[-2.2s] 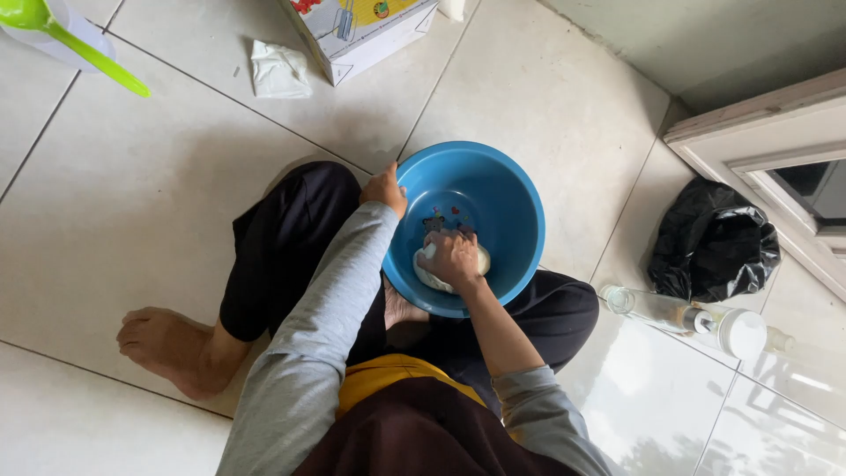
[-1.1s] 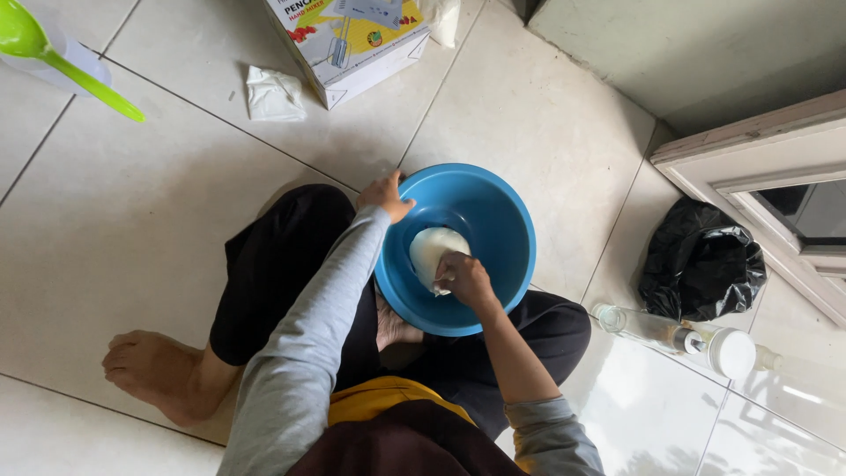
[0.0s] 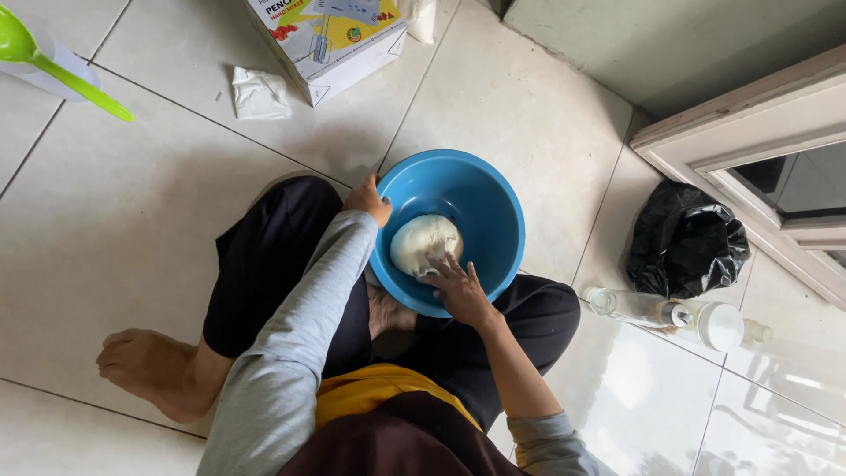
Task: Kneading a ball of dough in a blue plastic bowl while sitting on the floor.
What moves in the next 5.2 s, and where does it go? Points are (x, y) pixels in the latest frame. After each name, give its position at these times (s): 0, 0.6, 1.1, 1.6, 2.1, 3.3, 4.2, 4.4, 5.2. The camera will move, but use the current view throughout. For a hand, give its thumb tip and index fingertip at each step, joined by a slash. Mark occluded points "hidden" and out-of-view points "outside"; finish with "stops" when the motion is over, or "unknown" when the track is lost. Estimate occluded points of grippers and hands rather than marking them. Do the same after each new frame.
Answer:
white dough ball: (426, 246) (424, 246) (415, 264) (456, 241) (444, 234) (442, 255) (435, 252) (455, 247) (438, 246)
left hand: (386, 195)/(377, 183) (387, 197)/(375, 180) (383, 201)/(374, 181) (382, 200)/(375, 179) (407, 174)/(394, 154) (403, 176)/(395, 155) (401, 175)/(390, 153) stops
right hand: (433, 293)/(420, 277) (423, 226)/(445, 216) (420, 275)/(429, 265) (473, 252)/(493, 248) (451, 243)/(467, 248) (431, 282)/(426, 272) (412, 274)/(413, 262) (452, 257)/(473, 244) (414, 254)/(415, 239)

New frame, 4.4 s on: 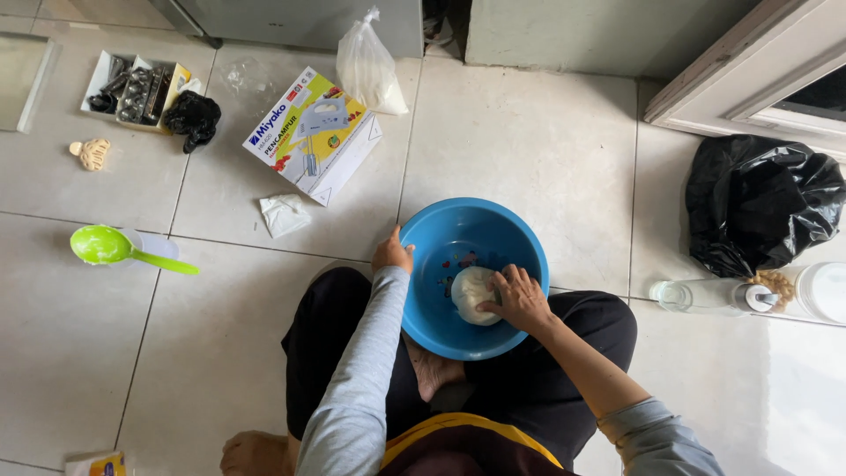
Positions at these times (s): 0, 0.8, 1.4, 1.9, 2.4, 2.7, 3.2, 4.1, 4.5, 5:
white dough ball: (477, 295) (463, 298) (466, 290) (483, 306) (469, 322) (476, 320) (467, 263) (459, 265) (464, 270) (450, 315)
blue plastic bowl: (469, 279) (473, 272) (466, 271) (482, 292) (471, 286) (469, 277) (473, 264) (469, 265) (475, 276) (470, 278)
left hand: (411, 246)/(396, 229) (411, 245)/(393, 230) (409, 259)/(372, 239) (436, 235)/(424, 221) (413, 244)/(399, 229) (408, 237)/(399, 220) (406, 235)/(397, 223) (419, 225)/(412, 212) (418, 227)/(411, 218) (405, 220)/(408, 213)
right hand: (477, 305)/(495, 285) (442, 314)/(439, 298) (485, 261)/(490, 258) (476, 259)/(484, 267) (453, 332)/(457, 300) (479, 319)/(485, 303) (464, 282)/(478, 256) (445, 239)/(461, 229) (426, 265)/(432, 239) (465, 321)/(462, 309)

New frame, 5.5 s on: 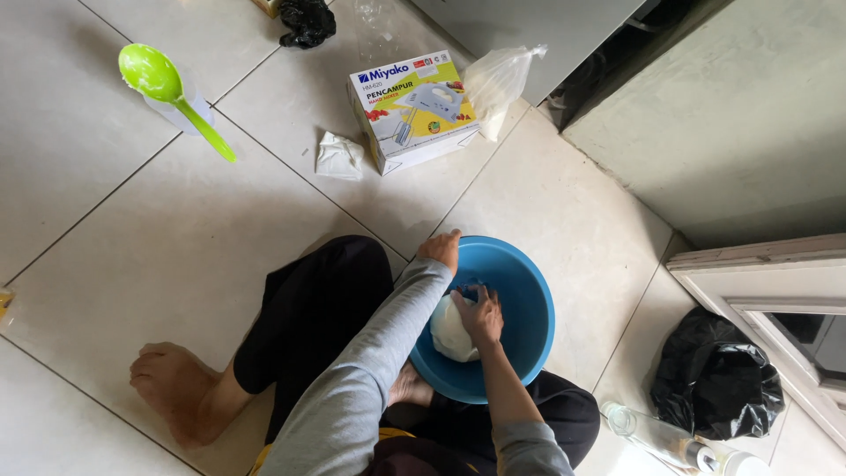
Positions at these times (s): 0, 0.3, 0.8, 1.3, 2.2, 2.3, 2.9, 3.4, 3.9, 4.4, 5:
white dough ball: (456, 327) (446, 333) (455, 349) (507, 315) (456, 304) (458, 301) (462, 305) (445, 309) (446, 319) (452, 310) (447, 318)
blue plastic bowl: (478, 320) (477, 317) (477, 315) (484, 314) (473, 307) (474, 302) (474, 301) (476, 299) (479, 298) (477, 298) (477, 305)
left hand: (448, 242)/(454, 239) (449, 241)/(454, 238) (446, 252)/(446, 235) (443, 253)/(441, 232) (436, 250)/(429, 234) (431, 250)/(423, 235) (428, 255)/(421, 243) (428, 255)/(422, 247) (427, 257)/(422, 246) stops
right hand: (454, 294)/(470, 291) (431, 309)/(442, 296) (450, 355)/(465, 332) (523, 322)/(537, 312) (457, 326)/(463, 319) (460, 322)/(463, 317) (516, 306)/(513, 294) (444, 305)/(447, 303) (457, 330)/(455, 333) (453, 326)/(454, 311) (450, 276)/(457, 288)

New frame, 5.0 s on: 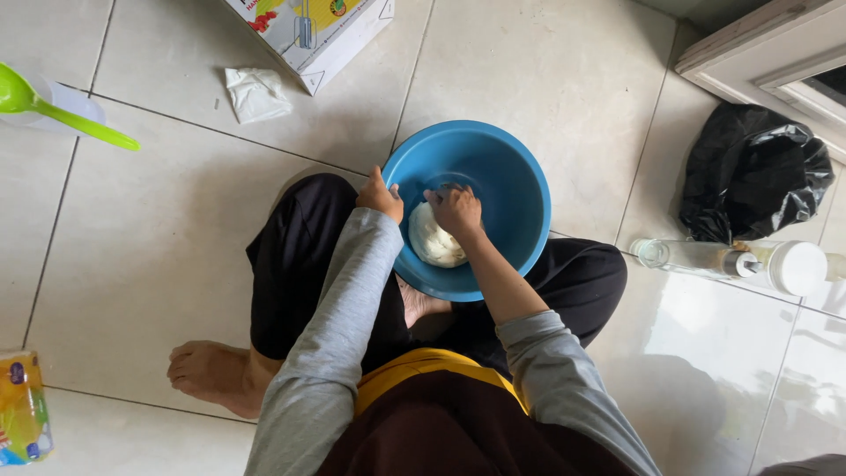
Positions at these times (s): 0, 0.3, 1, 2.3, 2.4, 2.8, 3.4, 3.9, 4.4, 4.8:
white dough ball: (438, 234) (440, 244) (445, 246) (447, 237) (449, 237) (437, 247) (464, 253) (447, 237) (446, 250) (444, 238)
left hand: (394, 186)/(377, 170) (393, 188)/(375, 173) (394, 196)/(374, 179) (396, 192)/(375, 180) (398, 191)/(375, 178) (396, 195)/(376, 174) (391, 192)/(375, 171) (394, 195)/(377, 178) (433, 154)/(420, 140) (432, 160)/(417, 148)
right hand: (424, 192)/(437, 199) (433, 252)/(437, 248) (453, 237)/(458, 236) (467, 203)/(479, 208) (451, 205)/(477, 206) (429, 248)/(449, 227) (491, 253)/(498, 234) (447, 219)/(447, 225) (433, 275)/(427, 250) (421, 248)/(428, 223)

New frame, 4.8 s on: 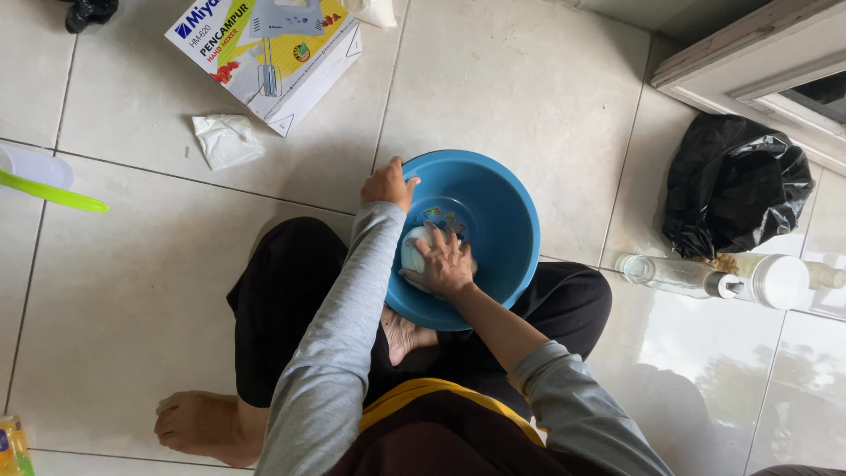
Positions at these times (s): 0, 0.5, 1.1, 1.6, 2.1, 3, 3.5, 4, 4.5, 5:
white dough ball: (430, 258) (435, 252) (438, 243) (451, 257) (468, 231) (435, 239) (442, 261) (428, 240) (433, 264) (467, 258)
blue plastic bowl: (459, 239) (457, 237) (461, 233) (456, 226) (461, 220) (458, 221) (452, 222) stops
left hand: (413, 180)/(397, 168) (413, 178)/(397, 170) (402, 186)/(387, 169) (388, 193)/(374, 185) (392, 225)/(368, 208) (386, 213)/(367, 193) (388, 201)/(372, 192) (390, 207)/(370, 192) (382, 210)/(370, 191) (380, 214)/(367, 190)
right hand: (407, 271)/(412, 244) (406, 227)/(418, 212) (415, 196)/(424, 200) (467, 283)/(469, 275) (487, 236)/(510, 213) (424, 220)/(434, 212) (458, 281)/(476, 269) (414, 201)/(429, 196) (432, 275)/(440, 255) (506, 263)/(504, 244)

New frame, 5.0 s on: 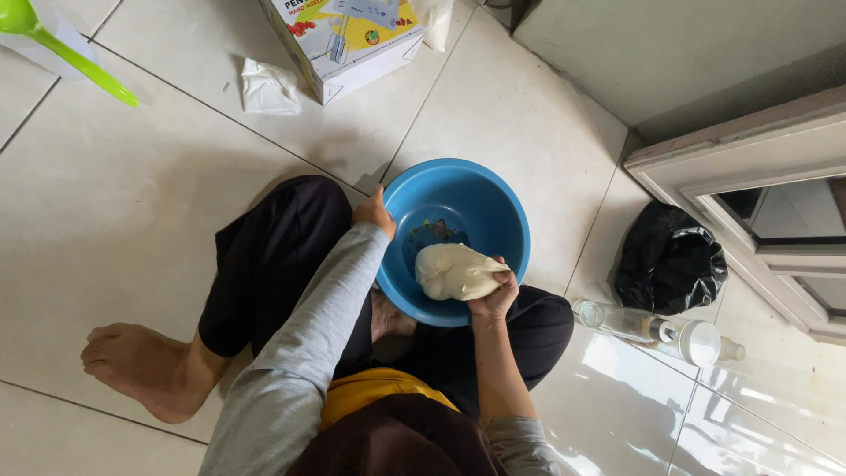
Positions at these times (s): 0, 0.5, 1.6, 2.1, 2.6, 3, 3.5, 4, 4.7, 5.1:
white dough ball: (459, 271) (445, 232) (436, 241) (419, 257) (411, 261) (419, 256) (471, 215) (430, 247) (435, 239) (414, 258)
left hand: (386, 212)/(379, 187) (389, 211)/(383, 186) (391, 209)/(381, 189) (388, 212)/(380, 190) (390, 214)/(383, 196) (386, 210)/(378, 190) (386, 212)/(378, 186) (393, 196)/(388, 181) (402, 181)/(403, 176) (401, 184)/(398, 172)
right hand: (500, 278)/(502, 261) (434, 245)/(446, 239) (483, 202)/(472, 211) (401, 236)/(421, 245) (393, 261)/(409, 225) (409, 243)/(422, 227) (468, 214)/(490, 199) (418, 290)/(405, 280) (450, 200)/(448, 208) (401, 261)/(411, 237)

